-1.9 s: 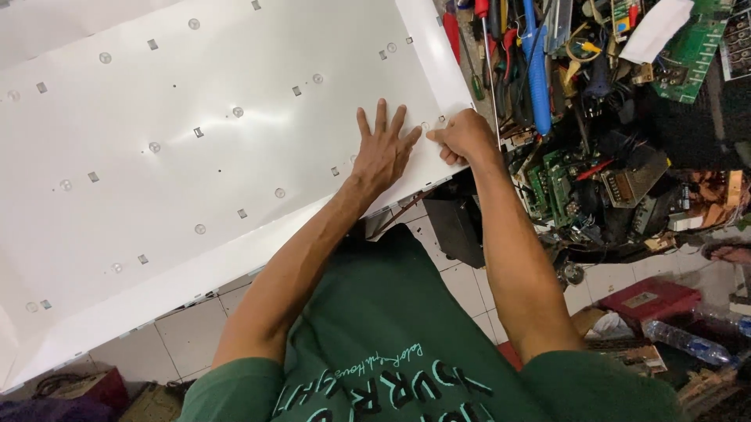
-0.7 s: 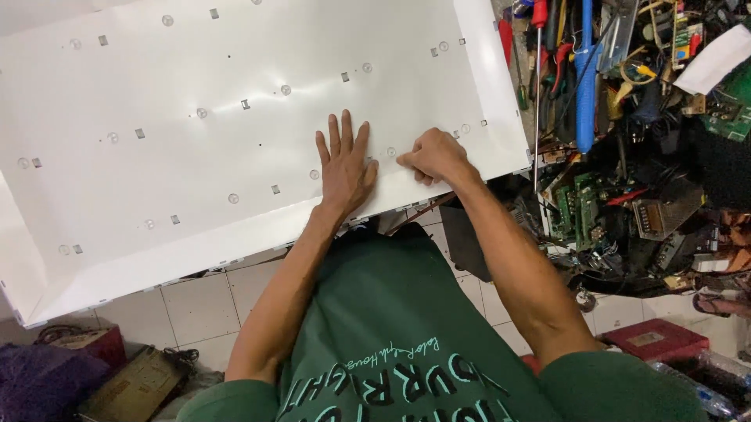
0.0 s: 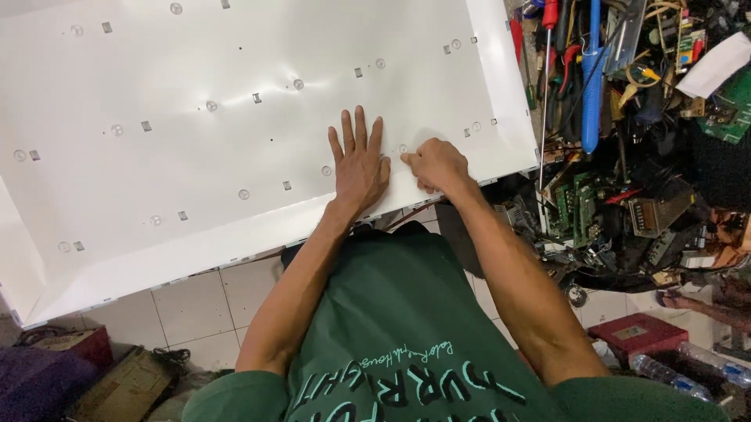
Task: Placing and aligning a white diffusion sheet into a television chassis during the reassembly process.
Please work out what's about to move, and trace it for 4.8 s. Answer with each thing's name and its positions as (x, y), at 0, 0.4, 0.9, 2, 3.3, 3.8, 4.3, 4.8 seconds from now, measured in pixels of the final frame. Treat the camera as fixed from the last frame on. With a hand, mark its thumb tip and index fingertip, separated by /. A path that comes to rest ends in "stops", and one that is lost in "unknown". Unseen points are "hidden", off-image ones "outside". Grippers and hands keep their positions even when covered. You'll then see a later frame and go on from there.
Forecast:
right hand: (409, 160)/(416, 177) (409, 154)/(414, 156) (403, 153)/(407, 155) (485, 129)/(483, 126) (491, 122)/(492, 123) (487, 129)/(490, 129) (479, 125)/(482, 125) (482, 130)/(482, 123)

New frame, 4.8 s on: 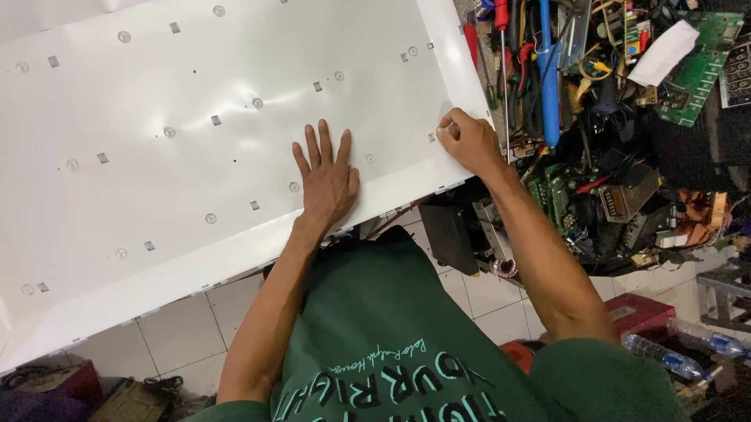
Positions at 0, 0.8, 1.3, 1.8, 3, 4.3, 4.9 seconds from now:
left hand: (353, 171)/(348, 133) (350, 169)/(355, 133) (347, 175)/(349, 143) (339, 178)/(336, 143) (335, 180)/(333, 142) (279, 156)/(260, 122) (283, 159)/(266, 129)
right hand: (444, 134)/(443, 127) (419, 59)/(420, 51) (421, 71)/(423, 68) (405, 70)/(413, 53) (336, 6)/outside outside (282, 16)/outside

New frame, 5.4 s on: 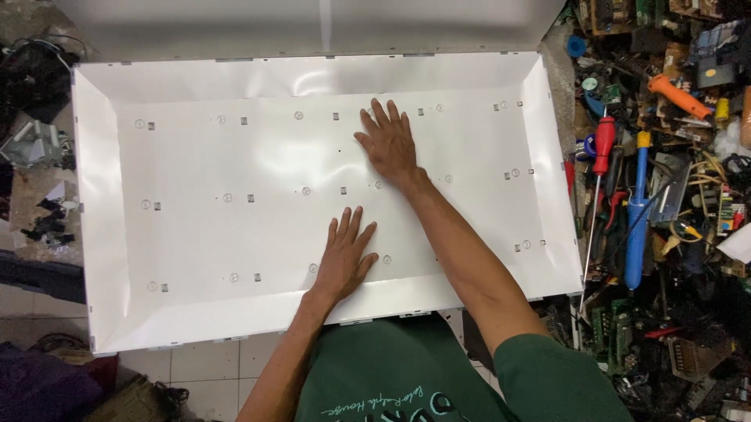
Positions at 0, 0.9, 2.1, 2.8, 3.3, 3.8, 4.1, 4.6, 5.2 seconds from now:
white diffusion sheet: (338, 190) (329, 190) (335, 189) (306, 190) (306, 189) (313, 188) (311, 188) (312, 190) (323, 190)
left hand: (376, 254)/(375, 225) (289, 280)/(299, 256) (177, 140)/(157, 118) (184, 225)/(157, 200) (227, 219)/(202, 194) (343, 216)/(338, 186) (356, 229)/(352, 196) (344, 226)/(339, 194) (327, 229)/(314, 199)
right hand: (355, 132)/(362, 113) (265, 147)/(287, 123) (322, 219)/(340, 195) (336, 217)/(362, 190) (370, 221)/(393, 196) (414, 191)/(438, 175) (414, 189)/(438, 173) (452, 201)/(477, 188) (401, 216)/(422, 193)

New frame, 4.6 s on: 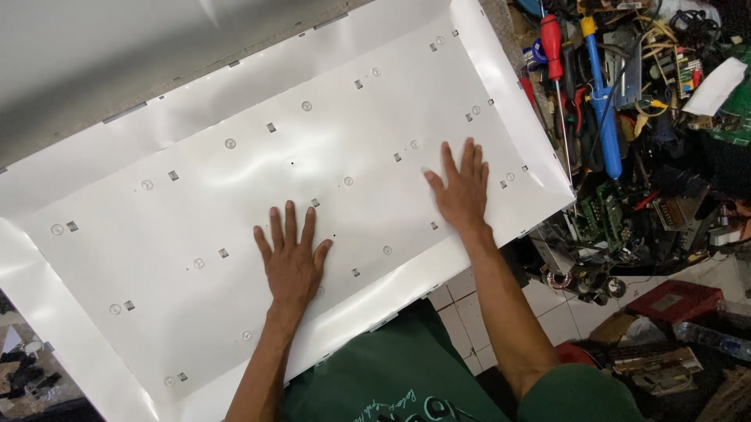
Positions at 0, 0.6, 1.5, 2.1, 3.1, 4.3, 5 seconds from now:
white diffusion sheet: (283, 219) (294, 215) (311, 207) (306, 211) stops
left hand: (331, 240)/(311, 210) (316, 251)/(288, 225) (276, 278)/(247, 254) (168, 312)/(128, 303) (164, 313)/(130, 303) (210, 381)/(189, 367) (203, 381)/(179, 371)
right hand: (427, 170)/(445, 144) (384, 208)/(395, 175) (281, 281)/(277, 237) (275, 292)/(271, 250) (280, 370)/(249, 334) (280, 372)/(253, 348) (286, 367)/(259, 343)

